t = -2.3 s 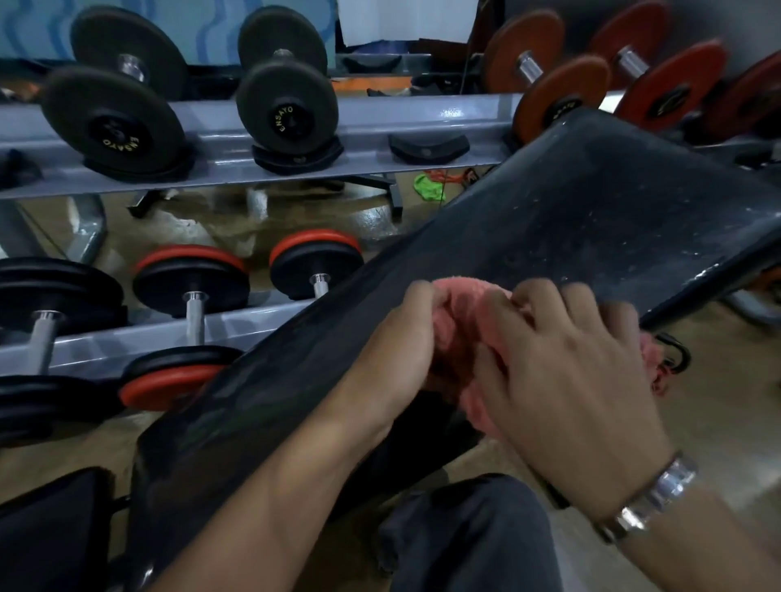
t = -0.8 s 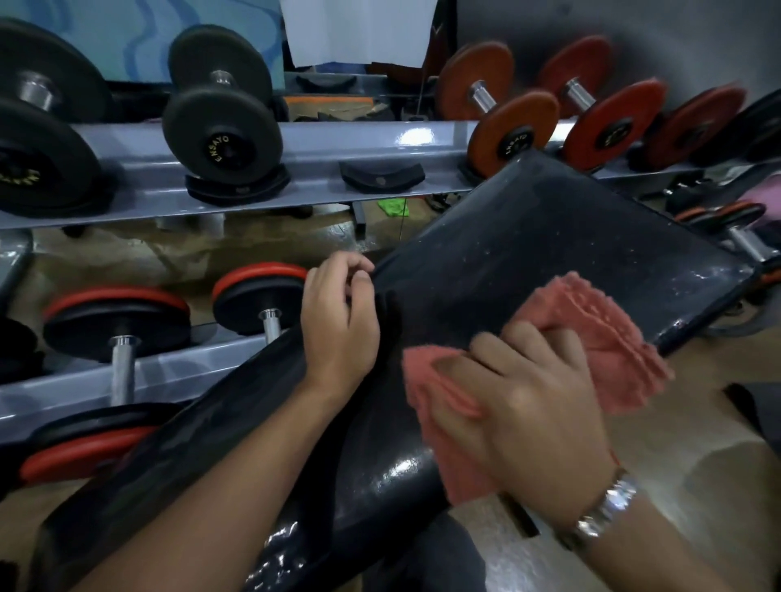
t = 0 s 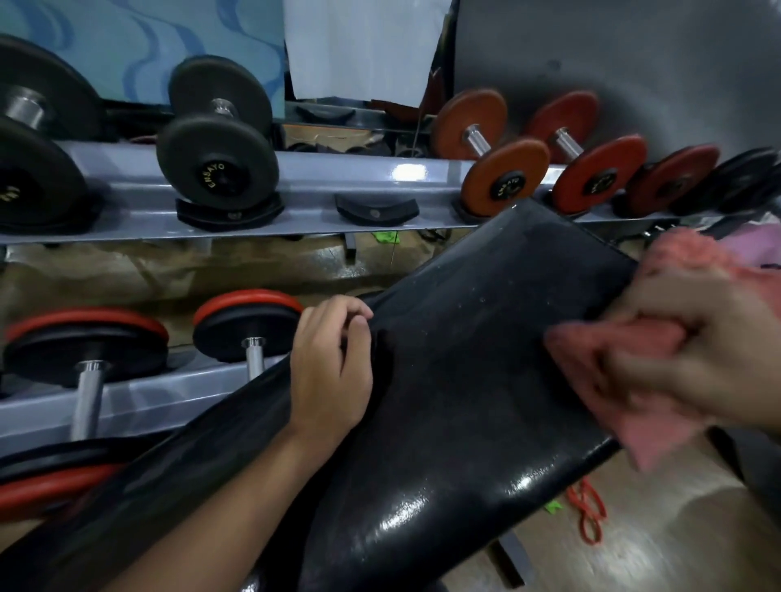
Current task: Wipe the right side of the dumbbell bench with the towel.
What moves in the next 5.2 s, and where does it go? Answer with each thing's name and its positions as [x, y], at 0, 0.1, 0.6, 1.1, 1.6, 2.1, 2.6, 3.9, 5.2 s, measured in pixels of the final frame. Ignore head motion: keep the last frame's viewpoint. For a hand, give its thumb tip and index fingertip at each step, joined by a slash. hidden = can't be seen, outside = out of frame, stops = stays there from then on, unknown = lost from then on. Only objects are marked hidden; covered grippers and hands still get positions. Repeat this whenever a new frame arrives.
pink towel: [653, 354] [631, 346] [637, 371] [628, 346] [617, 336] [573, 248] [612, 267] [563, 408] [495, 432]
right hand: [603, 352]/[601, 342] [572, 304]/[584, 309] [590, 346]/[623, 265] [592, 249]/[580, 239] [552, 265]/[534, 252] [506, 206]/[496, 205] [539, 233]/[529, 230] [487, 371]/[479, 356] [437, 421]/[414, 416]

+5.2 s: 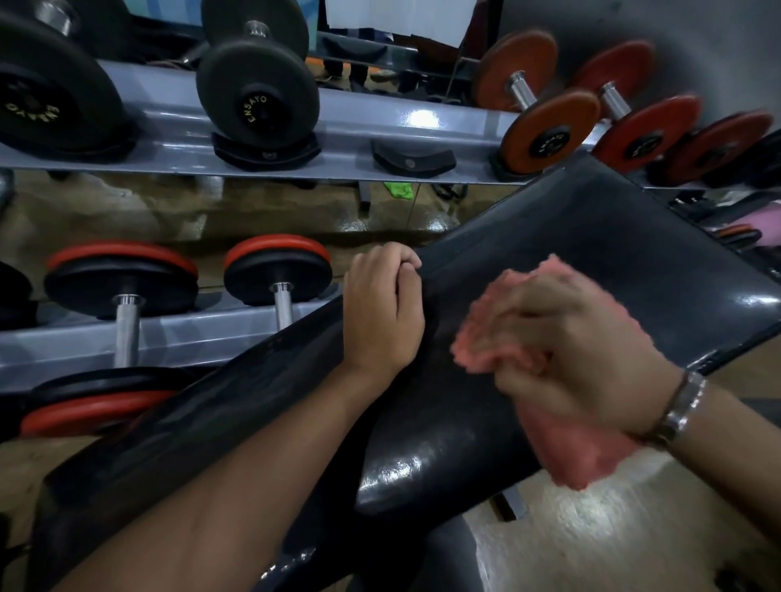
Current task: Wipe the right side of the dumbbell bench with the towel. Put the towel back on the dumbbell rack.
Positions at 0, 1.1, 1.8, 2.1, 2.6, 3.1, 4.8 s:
pink towel: [555, 378] [581, 248] [521, 266] [515, 286] [502, 252] [462, 296] [165, 472]
left hand: [402, 264]/[418, 272] [403, 266]/[417, 273] [402, 280]/[409, 264] [401, 283]/[409, 266] [395, 277]/[406, 259] [381, 266]/[389, 251] [114, 381]/[115, 361]
right hand: [497, 366]/[473, 361] [515, 197]/[524, 200] [449, 227]/[460, 233] [440, 250]/[442, 251] [446, 202]/[448, 206] [406, 245]/[402, 258] [161, 372]/[160, 332]

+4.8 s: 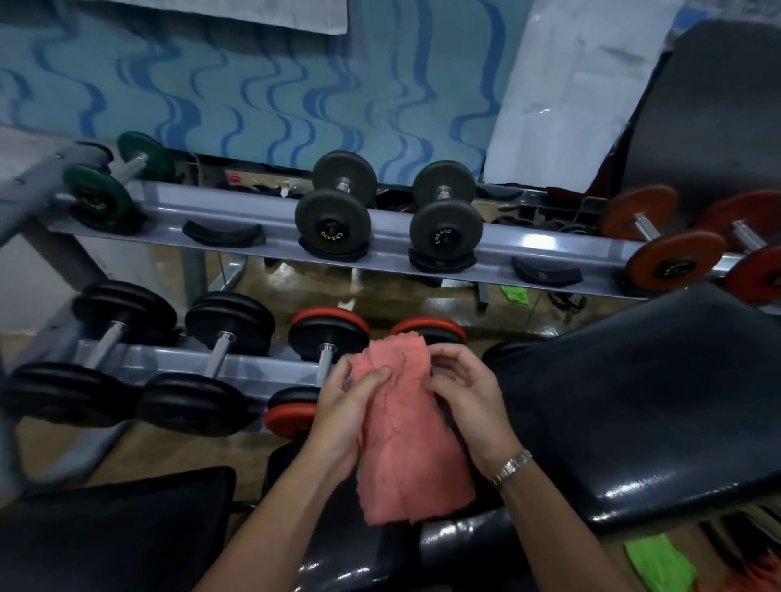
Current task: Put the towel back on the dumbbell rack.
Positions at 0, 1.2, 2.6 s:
pink towel: [406, 430] [371, 402] [347, 386]
left hand: [389, 373]/[386, 364] [342, 377]/[346, 360] [293, 376]/[325, 356]
right hand: [415, 372]/[423, 349] [407, 362]/[384, 355] [388, 348]/[393, 329]

